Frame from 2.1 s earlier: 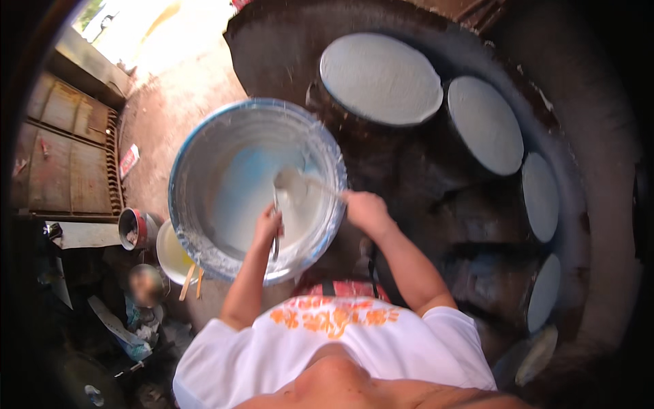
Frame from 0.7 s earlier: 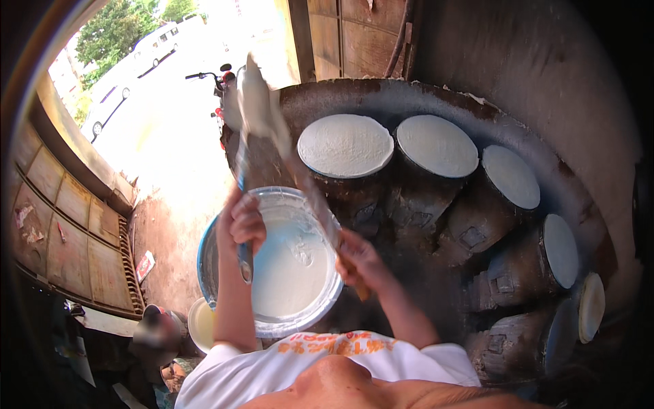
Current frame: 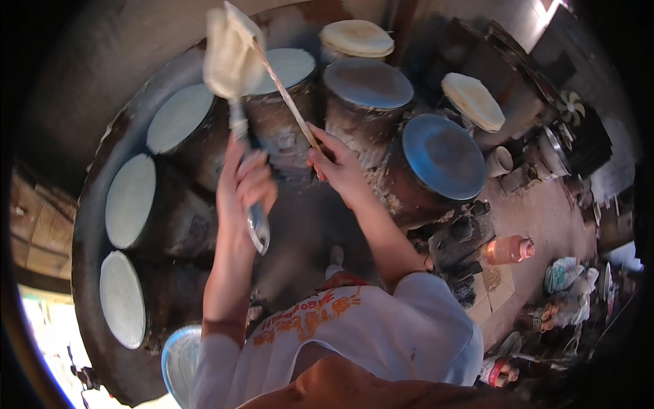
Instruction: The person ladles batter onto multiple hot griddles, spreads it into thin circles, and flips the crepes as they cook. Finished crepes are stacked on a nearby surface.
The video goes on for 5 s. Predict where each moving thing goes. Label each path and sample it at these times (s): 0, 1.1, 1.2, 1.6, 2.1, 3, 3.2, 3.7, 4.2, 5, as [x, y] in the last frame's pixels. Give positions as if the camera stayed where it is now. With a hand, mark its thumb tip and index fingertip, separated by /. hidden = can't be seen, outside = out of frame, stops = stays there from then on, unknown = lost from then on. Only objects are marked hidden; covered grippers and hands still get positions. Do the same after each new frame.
metal ladle: [239, 128] [376, 88] [379, 89] [363, 79] [340, 80] [328, 72] [342, 91] [339, 112] [321, 101] [328, 86]
long wooden spreader stick: [281, 90] [392, 119] [390, 112] [387, 99] [393, 101] [386, 98] [376, 91] [368, 99] [369, 90] [390, 121]
left hand: [233, 149]/[235, 160] [376, 94]/[383, 88] [372, 95]/[379, 89] [352, 86]/[361, 78] [331, 89]/[338, 81] [332, 84]/[327, 76] [342, 105]/[338, 95] [332, 131]/[330, 120] [319, 126]/[316, 114] [325, 102]/[323, 92]
right hand: [312, 165]/[307, 144] [370, 141]/[379, 133] [369, 133]/[378, 126] [370, 129]/[377, 120] [382, 127]/[385, 120] [401, 113]/[398, 106] [394, 111]/[391, 106] [394, 115]/[390, 108] [402, 111]/[395, 106] [404, 145]/[401, 139]

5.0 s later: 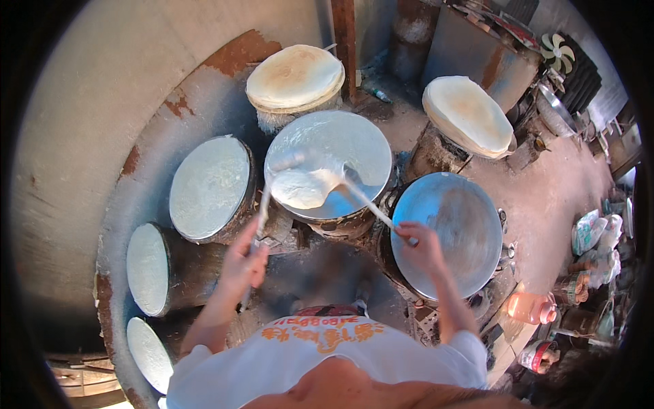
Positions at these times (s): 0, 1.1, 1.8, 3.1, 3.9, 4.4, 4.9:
metal ladle: [265, 210] [222, 208] [316, 175] [304, 207] [485, 271] [474, 227] [443, 209]
long wooden spreader stick: [368, 202] [354, 202] [401, 197] [349, 222] [474, 291] [482, 268] [483, 250]
left hand: [270, 246]/[263, 219] [227, 239]/[226, 203] [302, 194]/[314, 180] [292, 212]/[294, 229] [479, 267]/[470, 278] [474, 228]/[473, 228] [447, 227]/[448, 207]
right hand: [393, 235]/[388, 225] [348, 240]/[354, 230] [392, 240]/[393, 226] [377, 236]/[373, 224] [449, 320]/[458, 309] [453, 306]/[463, 296] [460, 294]/[467, 280]

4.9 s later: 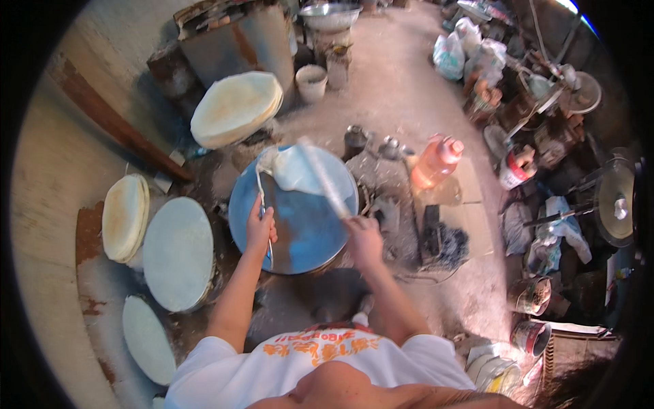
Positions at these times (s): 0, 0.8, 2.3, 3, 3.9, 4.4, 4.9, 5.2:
metal ladle: [262, 199] [260, 245] [299, 312] [253, 297] [239, 331] [303, 262] [326, 209] [305, 215]
long wooden spreader stick: [327, 184] [283, 195] [314, 221] [328, 221] [344, 259] [366, 228] [340, 190] [352, 201]
left hand: [276, 207]/[266, 192] [275, 251]/[256, 244] [321, 325]/[298, 318] [283, 313]/[255, 296] [264, 343]/[239, 320] [322, 277]/[295, 255] [340, 229]/[316, 208] [309, 225]/[295, 210]
right hand: [351, 232]/[343, 218] [333, 209]/[320, 207] [353, 200]/[338, 200] [376, 258]/[366, 246] [359, 282]/[355, 272] [391, 240]/[383, 239] [382, 205]/[373, 195] [388, 220]/[378, 209]

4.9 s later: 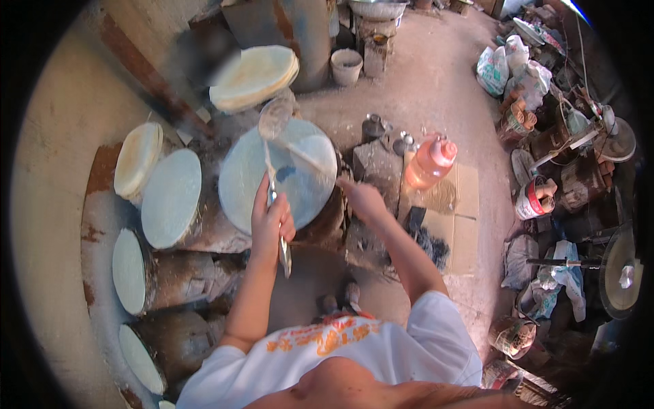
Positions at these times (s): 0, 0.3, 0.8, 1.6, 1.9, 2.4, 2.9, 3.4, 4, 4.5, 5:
metal ladle: [271, 176] [258, 179] [262, 193] [212, 246] outside outside outside outside hidden hidden hidden
long wooden spreader stick: [319, 167] [329, 180] [355, 187] [303, 176] [279, 303] outside outside outside outside [150, 408] [121, 377]
thin round crepe: outside outside outside outside outside outside outside outside outside outside [157, 408]
thin round crepe: outside outside outside outside outside outside outside outside outside outside [138, 407]
left hand: [283, 198]/[271, 175] [261, 189]/[258, 174] [267, 192]/[264, 192] [221, 257]/[226, 270] outside outside outside outside outside outside outside
right hand: [358, 191]/[352, 179] [361, 208]/[355, 194] [366, 227]/[361, 214] [353, 205]/[352, 198] [328, 283]/[314, 280] outside outside outside [149, 401]/[151, 404] [158, 386]/[160, 390] [135, 362]/[138, 366]

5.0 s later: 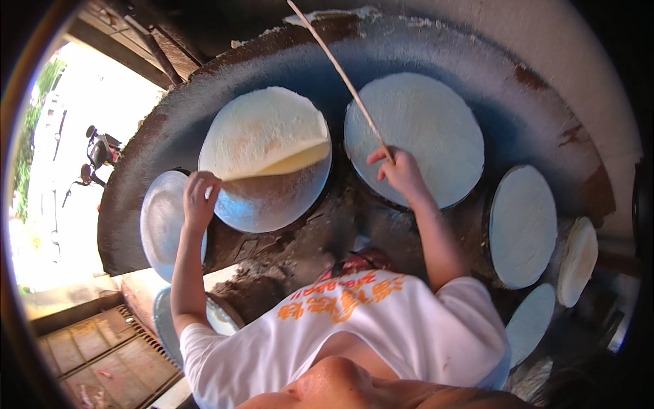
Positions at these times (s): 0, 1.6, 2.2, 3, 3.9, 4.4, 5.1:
metal ladle: hidden hidden hidden [221, 337] [205, 347] [157, 402] outside
long wooden spreader stick: [344, 80] [602, 295] [599, 278] [222, 321] [228, 332] [189, 362] [188, 356]
thin round crepe: [266, 131] [590, 245] [582, 236] stops
thin round crepe: [281, 160] [589, 251] [575, 239] hidden hidden hidden hidden
right hand: [382, 161]/[373, 160] [583, 279]/[583, 284] [578, 287]/[576, 288] [272, 326]/[256, 311] [244, 336]/[237, 329] [208, 364]/[198, 357] [219, 369]/[214, 365]

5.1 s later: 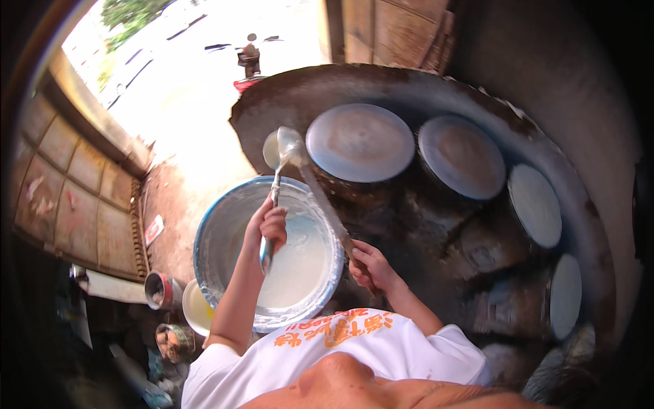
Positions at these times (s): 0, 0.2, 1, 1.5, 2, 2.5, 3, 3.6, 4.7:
metal ladle: [277, 189] [344, 163] [483, 162] [463, 149] [439, 140] [442, 142] [433, 146] [425, 156] [438, 194]
long wooden spreader stick: [329, 213] [395, 186] [485, 205] [487, 180] [494, 171] [484, 152] [488, 149] [459, 145] [475, 170]
left hand: [270, 198]/[265, 217] [334, 169]/[325, 187] [485, 165]/[485, 159] [465, 157]/[468, 144] [441, 150]/[443, 136] [449, 149]/[442, 139] [431, 166]/[433, 149] [435, 183]/[423, 164] [448, 218]/[434, 199]
right hand: [355, 250]/[344, 246] [419, 244]/[407, 236] [469, 223]/[481, 216] [477, 207]/[482, 195] [486, 203]/[487, 192] [483, 182]/[482, 172] [496, 177]/[492, 168] [477, 170]/[472, 166] [502, 188]/[495, 181]

